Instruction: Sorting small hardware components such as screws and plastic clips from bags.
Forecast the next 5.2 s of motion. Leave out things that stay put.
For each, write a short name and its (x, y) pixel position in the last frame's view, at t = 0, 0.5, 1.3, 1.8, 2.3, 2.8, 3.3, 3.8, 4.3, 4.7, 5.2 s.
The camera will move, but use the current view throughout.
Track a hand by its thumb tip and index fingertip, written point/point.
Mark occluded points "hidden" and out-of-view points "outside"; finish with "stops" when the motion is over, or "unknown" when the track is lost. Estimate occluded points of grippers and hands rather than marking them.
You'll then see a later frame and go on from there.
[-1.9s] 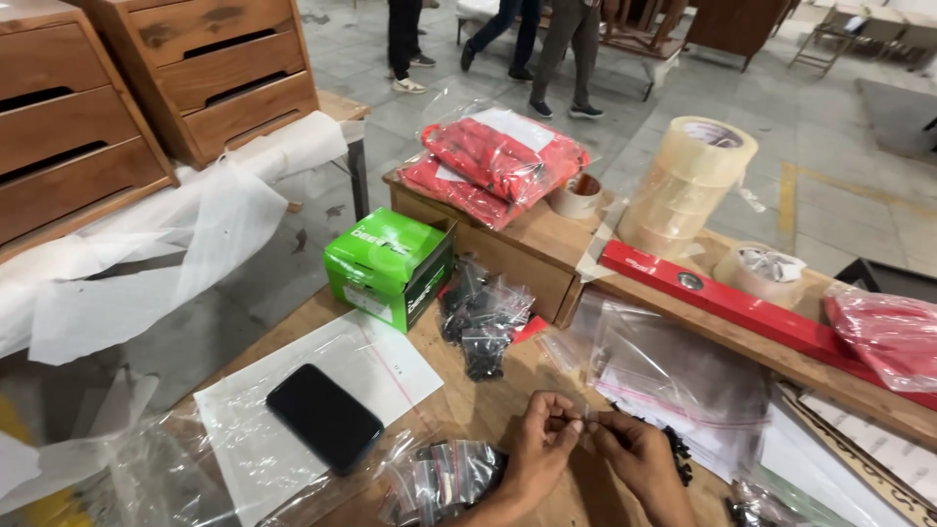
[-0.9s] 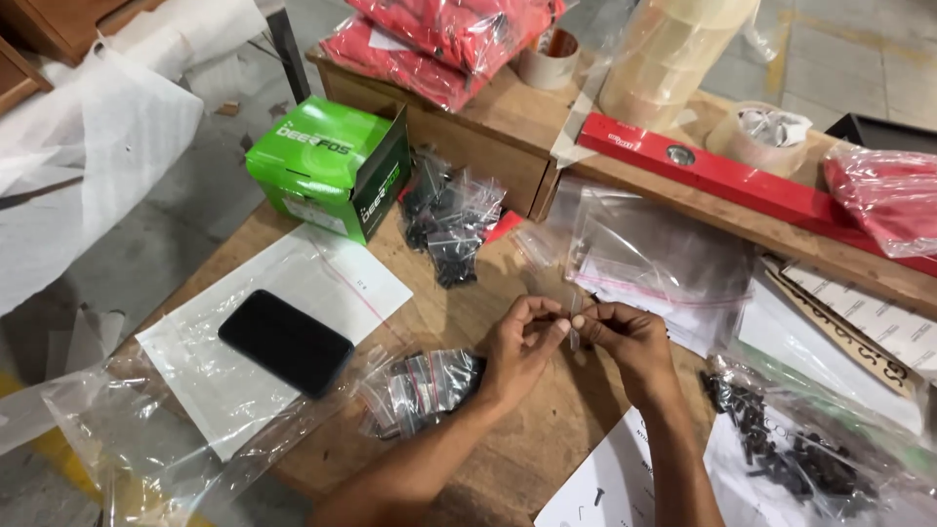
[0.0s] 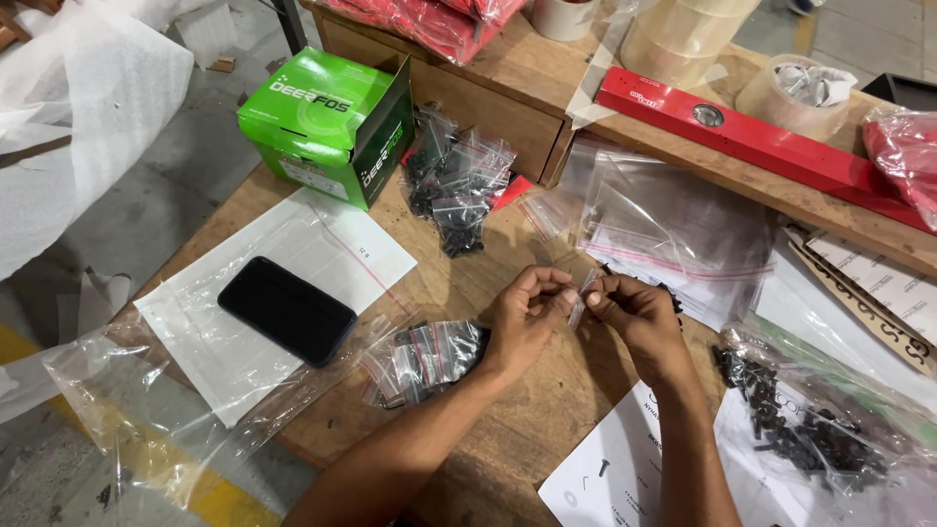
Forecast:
small clear zip bag: (581, 300) (580, 300) (576, 302) (578, 301) (580, 300) (583, 298) (580, 299) (562, 283) (567, 285) (565, 283) (579, 282)
left hand: (572, 295)/(567, 280) (572, 297)/(568, 282) (569, 298)/(567, 282) (571, 297)/(567, 282) (571, 298)/(569, 282) (575, 298)/(573, 285) (571, 302)/(576, 279) (560, 289)/(547, 274) (559, 284)/(539, 278) (562, 288)/(545, 280) (562, 316)/(570, 277)
right hand: (591, 300)/(586, 296) (592, 300)/(586, 297) (584, 306)/(581, 296) (586, 304)/(583, 298) (591, 298)/(584, 297) (594, 297)/(588, 298) (587, 308)/(590, 297) (571, 303)/(568, 287) (571, 289)/(589, 282) (569, 296)/(575, 278) (585, 287)/(596, 277)

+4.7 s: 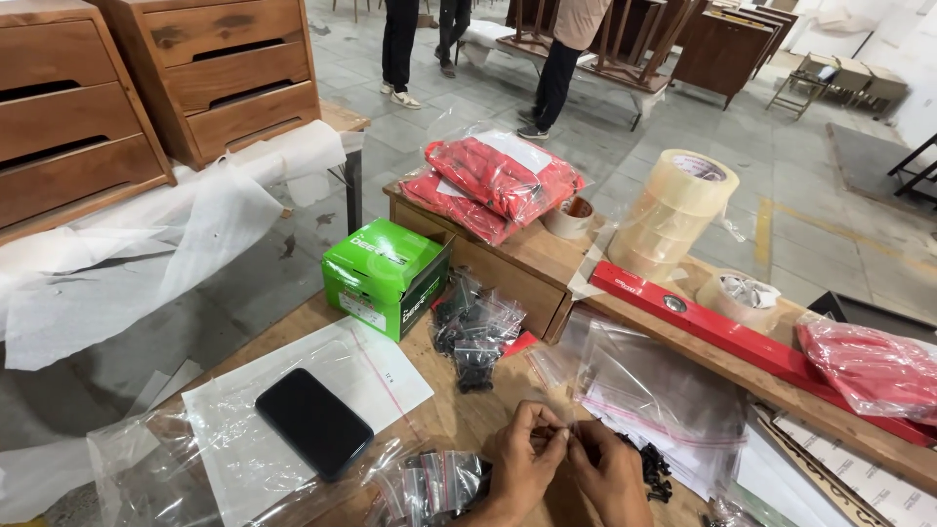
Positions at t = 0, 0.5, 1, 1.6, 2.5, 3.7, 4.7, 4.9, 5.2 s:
small clear zip bag: (568, 427) (580, 427) (590, 454) (575, 462) outside (577, 524) outside outside outside
left hand: (565, 431)/(551, 421) (564, 459)/(572, 421) (591, 489)/(593, 424) (584, 469)/(568, 430) outside/(610, 517) outside/(595, 510) outside/(609, 516) outside/(608, 495) (586, 470)/(590, 460)
right hand: (571, 441)/(577, 425) (586, 433)/(595, 426) (600, 444)/(594, 445) (587, 483)/(591, 451) outside outside (671, 525)/(681, 495) (642, 503)/(652, 483) (650, 504)/(654, 488)

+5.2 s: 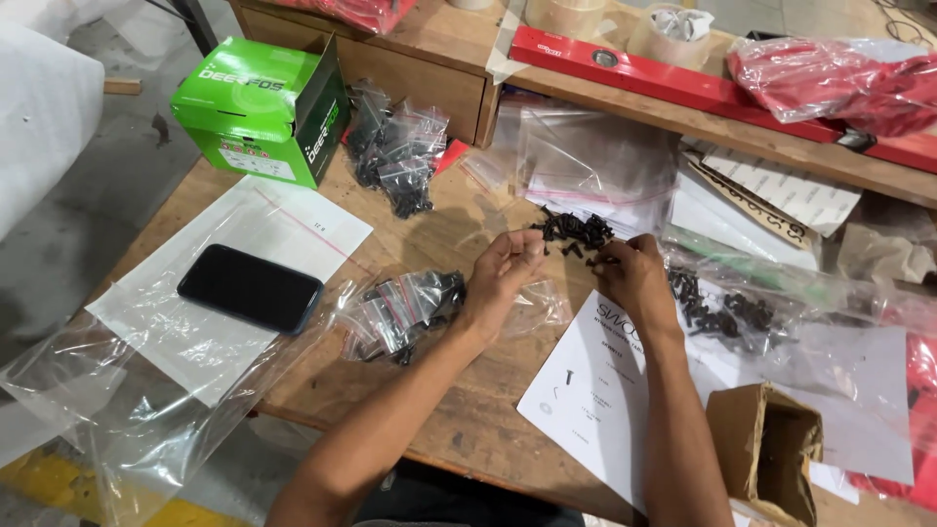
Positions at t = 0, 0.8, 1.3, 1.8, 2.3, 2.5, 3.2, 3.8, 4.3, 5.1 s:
handful of black screws: hidden hidden hidden hidden hidden (633, 252) (558, 275) (552, 273) stops
left hand: (538, 247)/(542, 241) (535, 226)/(569, 238) (540, 235)/(581, 246) (541, 235)/(578, 245) (539, 235)/(578, 247) (530, 232)/(576, 241) (526, 230)/(580, 244) (522, 229)/(572, 242) stops
right hand: (600, 265)/(602, 251) (625, 262)/(624, 250) (622, 253)/(638, 231) (632, 247)/(636, 243) (622, 257)/(624, 252) (620, 253)/(623, 246) (627, 238)/(625, 221) (612, 250)/(615, 246) (635, 239)/(635, 223) (596, 236)/(595, 226)

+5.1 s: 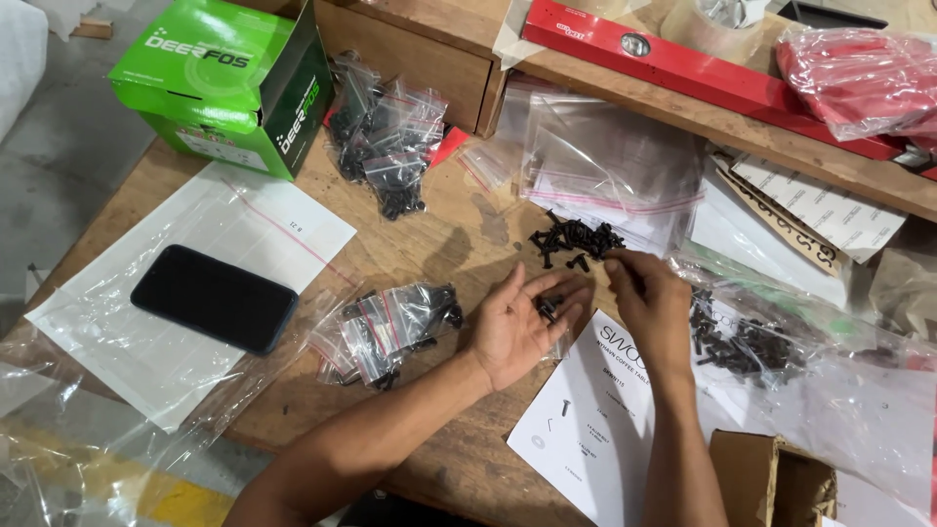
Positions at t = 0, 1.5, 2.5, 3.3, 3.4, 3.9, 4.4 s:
handful of black screws: (549, 306) (532, 291) (501, 278) stops
left hand: (519, 261)/(570, 273) (506, 256)/(549, 262) (472, 246)/(511, 246) (472, 247)/(510, 249) (475, 247)/(513, 251) (475, 249)/(512, 251) (467, 251)/(507, 248)
right hand: (605, 270)/(605, 255) (587, 254)/(583, 234) (559, 266)/(551, 247) (544, 277)/(553, 262) (559, 275)/(562, 274) (567, 254)/(564, 240) (544, 251)/(548, 242)

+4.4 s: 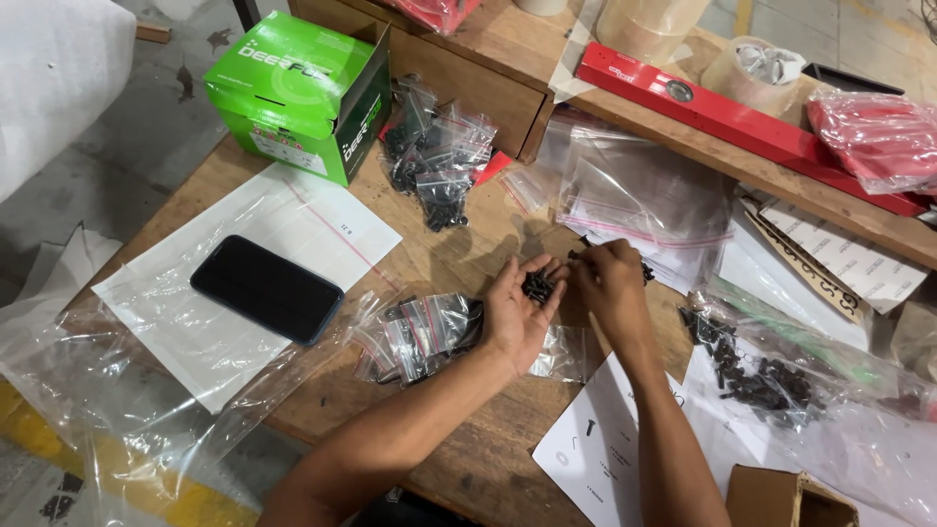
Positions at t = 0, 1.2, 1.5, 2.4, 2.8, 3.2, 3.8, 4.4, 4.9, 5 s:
handful of black screws: (537, 285) (612, 383) (601, 429) (601, 421) (653, 429) (649, 415) (655, 419) (637, 422) (593, 416) (588, 420)
left hand: (510, 258)/(547, 259) (621, 357)/(630, 365) (580, 369)/(588, 371) (556, 398)/(582, 381) (540, 412)/(557, 414) (549, 437)/(570, 430) (567, 453)/(576, 451) (641, 412)/(672, 416) (547, 387)/(599, 378) (539, 391)/(594, 380)
right hand: (580, 266)/(585, 258) (655, 387)/(632, 369) (632, 410)/(600, 384) (685, 408)/(647, 366) (748, 449)/(671, 374) (710, 421)/(644, 375) (741, 439)/(665, 371) (705, 429)/(640, 383) (706, 428)/(633, 372) (708, 428)/(632, 370)

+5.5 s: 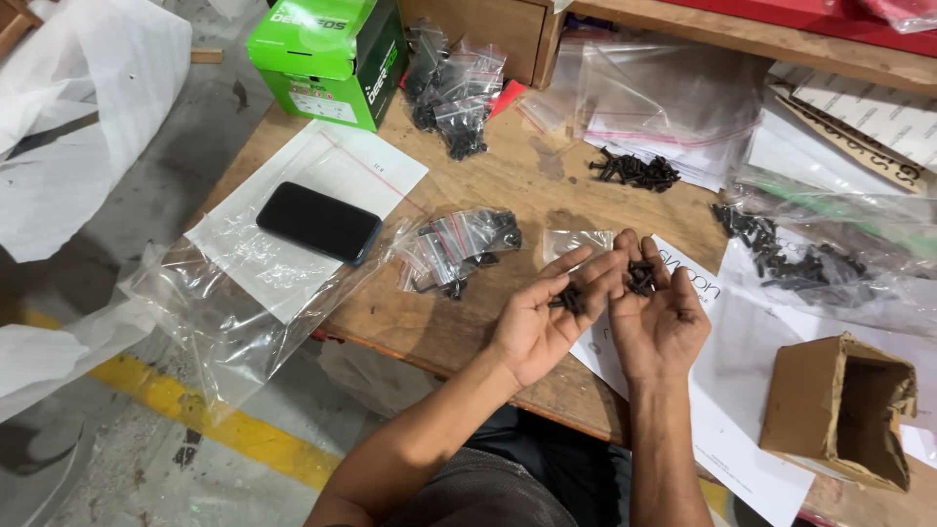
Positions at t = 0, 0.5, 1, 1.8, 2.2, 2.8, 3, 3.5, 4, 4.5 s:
small clear zip bag: (572, 246) (572, 246) (572, 246) (572, 246) (572, 246) (572, 246) (572, 246) (572, 246) (572, 246) (614, 261)
handful of black screws: (605, 288) (628, 277) (645, 281) (643, 287) (644, 278) (643, 277) (647, 280) (647, 278) (640, 286) (689, 294)
left hand: (564, 274)/(593, 246) (580, 242)/(607, 282) (677, 268)/(664, 271) (669, 261)/(671, 240) (635, 250)/(660, 240) (622, 222)/(646, 213) (629, 229)/(654, 215) (636, 214)/(666, 199) (665, 234)/(689, 205) (614, 295)/(622, 206)
right hand: (685, 269)/(646, 241) (677, 268)/(640, 244) (671, 263)/(648, 247) (672, 268)/(650, 250) (676, 269)/(650, 250) (666, 265)/(644, 249) (664, 268)/(644, 252) (660, 266)/(641, 255) (661, 268)/(643, 254) (717, 277)/(704, 260)

